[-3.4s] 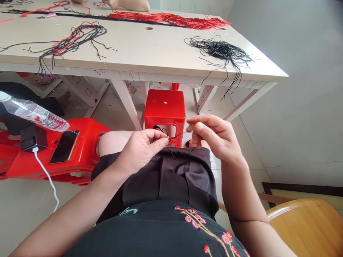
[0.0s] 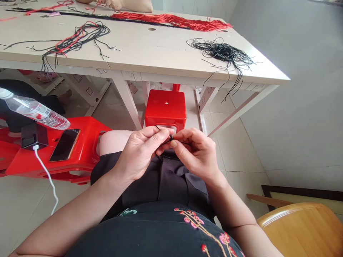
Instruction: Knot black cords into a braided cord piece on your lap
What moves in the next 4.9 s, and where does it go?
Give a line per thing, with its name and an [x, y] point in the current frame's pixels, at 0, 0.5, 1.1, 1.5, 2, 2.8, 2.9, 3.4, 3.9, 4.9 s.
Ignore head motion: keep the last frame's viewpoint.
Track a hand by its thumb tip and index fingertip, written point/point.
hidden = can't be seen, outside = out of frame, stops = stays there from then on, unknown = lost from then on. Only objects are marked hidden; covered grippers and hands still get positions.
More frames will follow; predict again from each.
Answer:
left hand: [170, 131]/[174, 134] [176, 138]/[176, 136] [173, 141]/[174, 134] [174, 141]/[175, 135] [173, 143]/[171, 135] [176, 143]/[172, 144] [176, 142]/[170, 144] [173, 137]/[172, 132] [171, 139]/[171, 132] [171, 142]/[172, 137]
right hand: [172, 144]/[173, 142] [175, 141]/[174, 143] [175, 141]/[174, 141] [176, 138]/[175, 143] [181, 139]/[175, 138] [180, 138]/[175, 137] [181, 138]/[175, 137] [177, 140]/[176, 136] [176, 144]/[175, 142] [177, 143]/[177, 147]

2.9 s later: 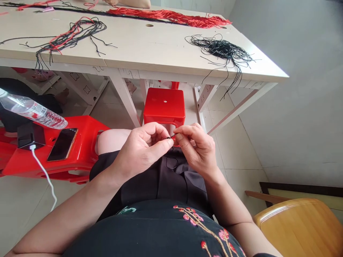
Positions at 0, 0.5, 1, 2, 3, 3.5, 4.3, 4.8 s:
left hand: [174, 140]/[168, 142] [171, 135]/[170, 130] [169, 137]/[169, 130] [169, 140]/[170, 135] [168, 141]/[168, 138] [172, 144]/[167, 139] [169, 147]/[168, 144] [170, 144]/[171, 142]
right hand: [179, 136]/[173, 135] [175, 138]/[174, 134] [174, 142]/[173, 140] [175, 142]/[175, 145] [176, 141]/[177, 143] [172, 146]/[174, 150] [173, 145]/[173, 148] [179, 141]/[181, 147]

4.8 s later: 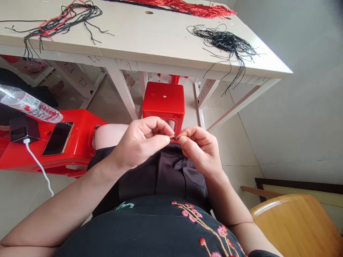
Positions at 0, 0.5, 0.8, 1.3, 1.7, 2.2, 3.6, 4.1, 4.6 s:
black knotted cord piece: [174, 138] [174, 138] [173, 138] [172, 138] [172, 134] [171, 135] [175, 132] stops
left hand: [170, 140]/[170, 137] [172, 137]/[170, 134] [172, 138]/[168, 130] [170, 136]/[166, 130] [171, 136]/[168, 130] [169, 140]/[176, 130] [175, 130]/[171, 123] [174, 135]/[172, 123] [172, 135]/[175, 122]
right hand: [178, 137]/[180, 143] [175, 140]/[176, 143] [174, 141]/[174, 145] [176, 140]/[174, 145] [173, 137]/[175, 142] [175, 138]/[167, 136] [177, 135]/[176, 138] [178, 131]/[181, 137] [177, 133]/[176, 138]

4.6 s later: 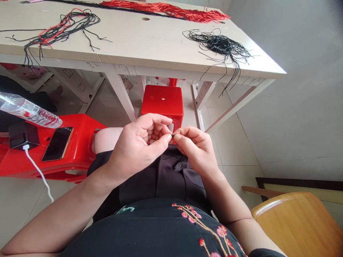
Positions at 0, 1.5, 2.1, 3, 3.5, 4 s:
left hand: [171, 137]/[173, 125] [171, 138]/[172, 126] [171, 136]/[170, 128] [169, 138]/[164, 129] [170, 135]/[164, 127] [168, 139]/[174, 130]

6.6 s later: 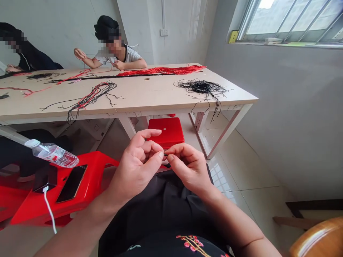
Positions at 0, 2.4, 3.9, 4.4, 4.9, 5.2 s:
black knotted cord piece: [165, 156] [158, 163] [124, 164] [121, 146] [164, 154] [163, 165]
left hand: [164, 152]/[160, 134] [161, 160]/[157, 162] unknown
right hand: [168, 157]/[167, 157] [159, 167]/[160, 168] [165, 159]/[166, 162] [173, 145]/[174, 148] [212, 145]/[214, 147] [178, 159]/[175, 154]

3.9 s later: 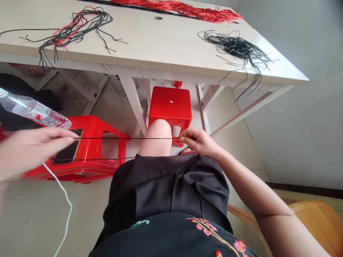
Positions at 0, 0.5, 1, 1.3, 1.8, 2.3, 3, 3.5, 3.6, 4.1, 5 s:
black knotted cord piece: [129, 138] [125, 114] [177, 131] [175, 144] [170, 145] [164, 151] [158, 153] [164, 150] [163, 154] [153, 158] [150, 171]
right hand: [180, 138]/[180, 141] [198, 123]/[195, 127] [232, 128]/[231, 131] [192, 139]/[188, 132] [172, 146]/[171, 146] [166, 152]/[167, 153] [163, 153]/[165, 155] [165, 151]/[165, 150] [165, 156]/[164, 156] [156, 158]/[156, 159] [164, 171]/[162, 169]

